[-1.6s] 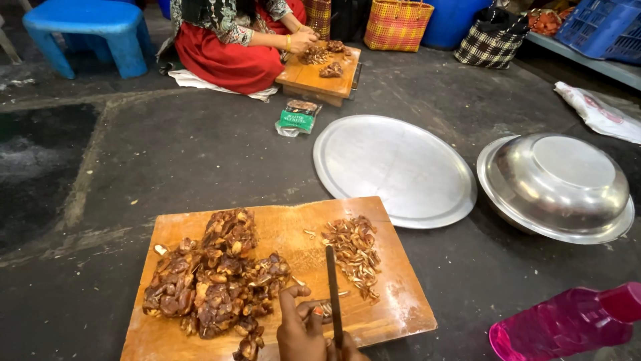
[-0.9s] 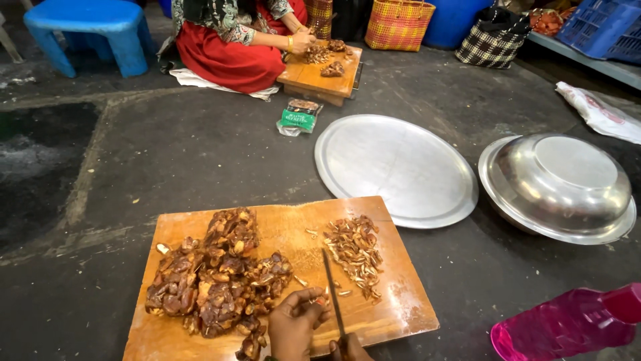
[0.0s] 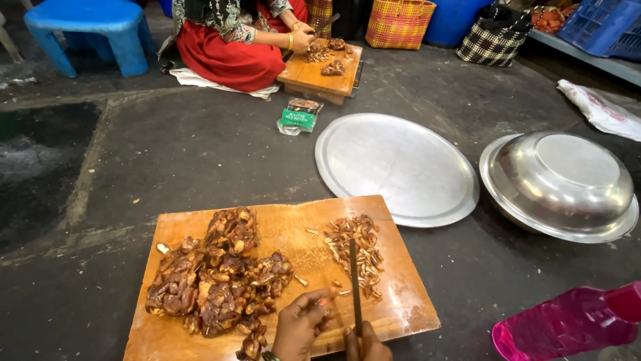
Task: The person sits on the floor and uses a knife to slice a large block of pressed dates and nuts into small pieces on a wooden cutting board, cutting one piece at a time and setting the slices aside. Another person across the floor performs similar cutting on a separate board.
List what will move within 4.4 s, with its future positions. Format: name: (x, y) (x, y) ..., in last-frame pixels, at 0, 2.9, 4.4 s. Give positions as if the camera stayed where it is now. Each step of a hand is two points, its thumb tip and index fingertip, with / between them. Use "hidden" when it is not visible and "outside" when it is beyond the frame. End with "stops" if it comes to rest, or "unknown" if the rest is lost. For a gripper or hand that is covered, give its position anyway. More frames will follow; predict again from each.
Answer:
long kitchen knife: (356, 292) (329, 300) (336, 298)
right hand: (347, 330)/(355, 331) (332, 343)/(342, 347) (337, 337)/(347, 337)

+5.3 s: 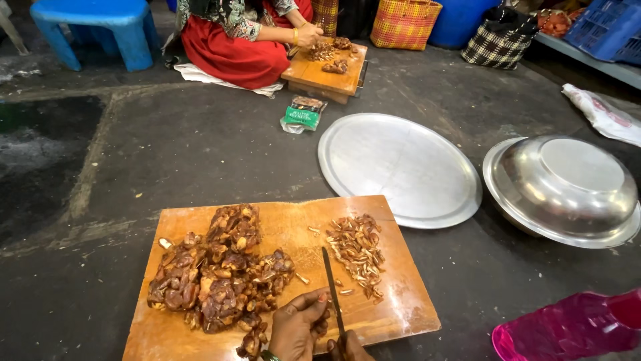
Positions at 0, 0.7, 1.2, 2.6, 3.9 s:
long kitchen knife: (334, 297) (335, 296) (339, 287) (421, 291) (402, 289)
left hand: (324, 298)/(327, 293) (332, 308)/(333, 301) (337, 304)/(341, 293) (327, 312)/(319, 304) (338, 261)/(344, 238)
right hand: (333, 339)/(342, 347) (330, 339)/(338, 334) (340, 332)/(344, 330) (395, 316)/(396, 312) (375, 324)/(379, 322)

